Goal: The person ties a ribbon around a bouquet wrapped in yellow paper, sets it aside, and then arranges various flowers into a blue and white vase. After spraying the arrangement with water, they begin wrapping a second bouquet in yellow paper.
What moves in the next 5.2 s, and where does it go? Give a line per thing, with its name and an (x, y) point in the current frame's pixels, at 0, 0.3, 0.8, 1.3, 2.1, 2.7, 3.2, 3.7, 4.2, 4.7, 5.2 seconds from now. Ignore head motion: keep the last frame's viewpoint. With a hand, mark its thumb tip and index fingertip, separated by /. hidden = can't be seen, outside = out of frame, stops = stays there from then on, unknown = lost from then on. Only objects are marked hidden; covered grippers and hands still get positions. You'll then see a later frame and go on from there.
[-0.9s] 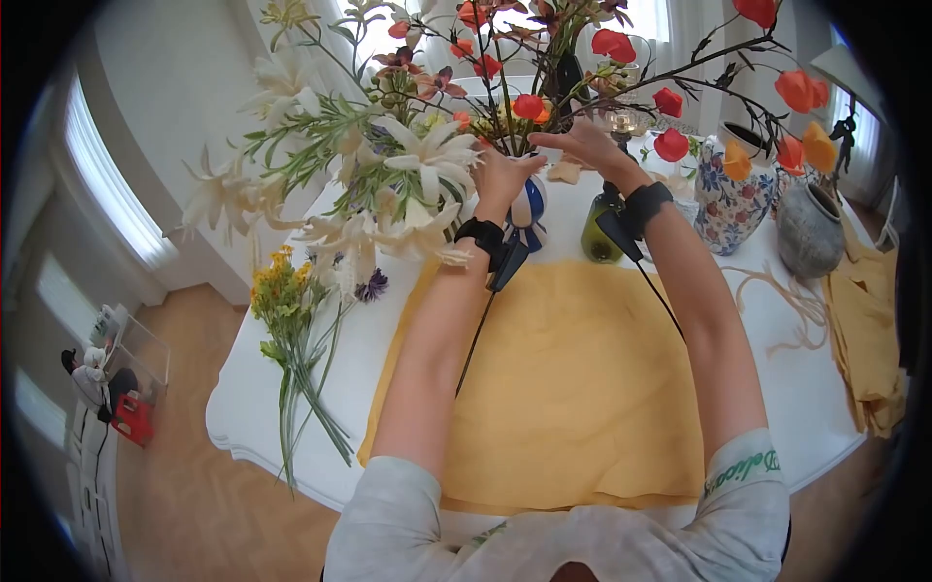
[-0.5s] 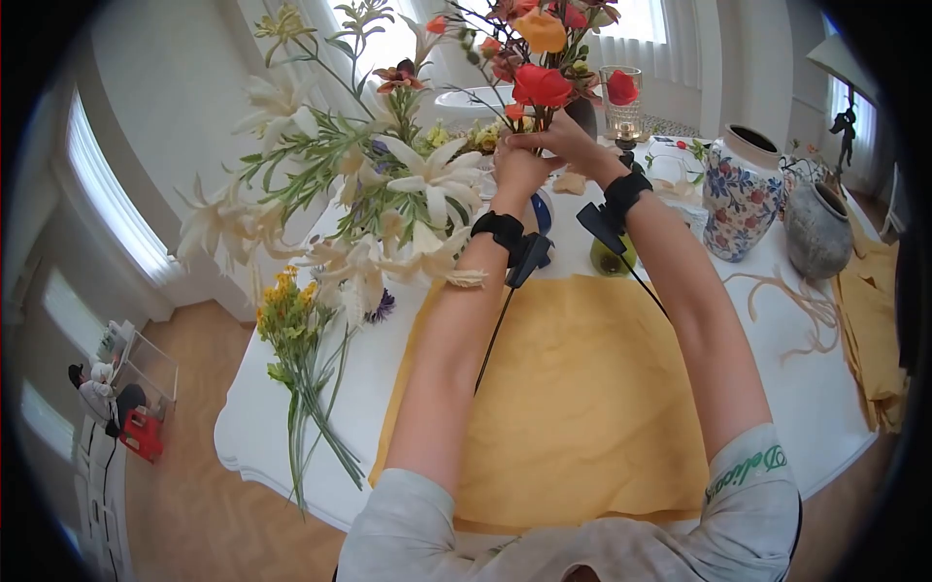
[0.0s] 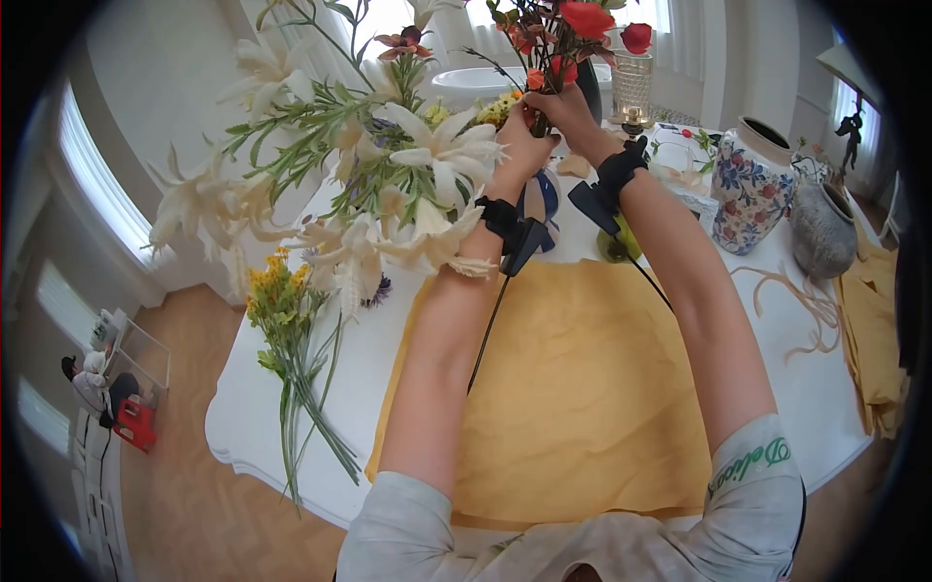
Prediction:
bunch of red and orange flowers: (550, 51) (543, 53) (539, 31) (559, 4) (859, 217) hidden (164, 383) (225, 379) (251, 341) (220, 329) (243, 346)
bunch of yellow and purple wildflowers: (296, 338) (296, 338) (296, 338) (296, 338) (296, 338) (296, 338) (296, 338) (296, 338) (305, 320) (313, 323) (319, 329)
left hand: (566, 138)/(527, 104) (552, 146)/(519, 112) (552, 151)/(493, 112) (569, 126)/(504, 94) (777, 392)/(732, 359) (184, 546)/(222, 564) (257, 452)/(273, 464) (286, 434)/(301, 450) (303, 420)/(308, 437) (259, 416)/(265, 430) (260, 436)/(247, 439)
right hand: (522, 92)/(527, 90) (509, 104)/(512, 96) (509, 69)/(515, 60) outside unknown

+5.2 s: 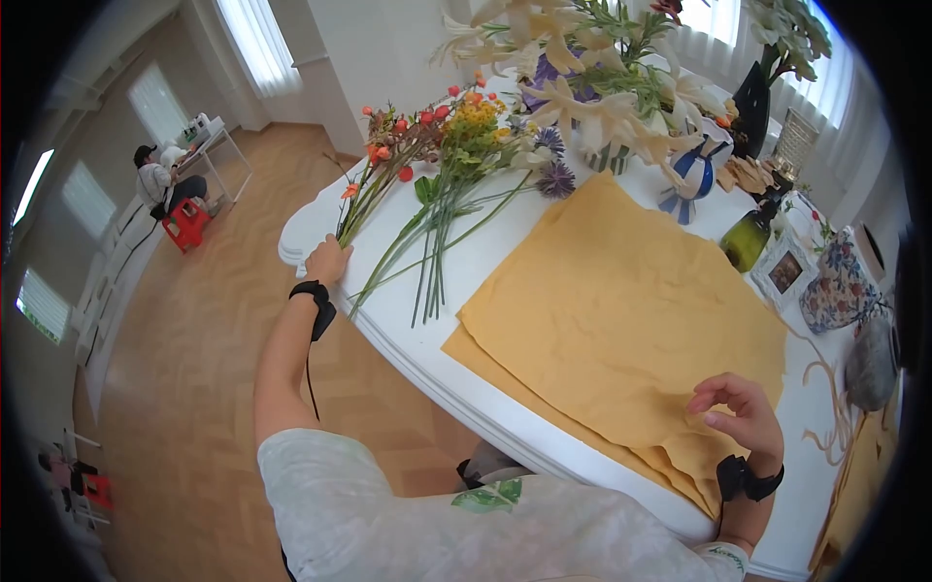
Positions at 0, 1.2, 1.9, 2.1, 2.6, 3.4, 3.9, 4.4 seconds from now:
bunch of red and orange flowers: (386, 160) (422, 142) (459, 147) stops
bunch of white lilies: (590, 76) (590, 76) (582, 46) (579, 43) (553, 29) outside outside (365, 59)
left hand: (351, 249)/(333, 248) (417, 174)/(403, 143) (644, 103)/(617, 84) (653, 95)/(622, 80) (628, 63)/(621, 67) outside (537, 2)/(532, 14) (363, 143)/(355, 159)
right hand: (703, 419)/(700, 393) (721, 422)/(717, 390) (704, 438)/(702, 386) (705, 438)/(701, 387) unknown

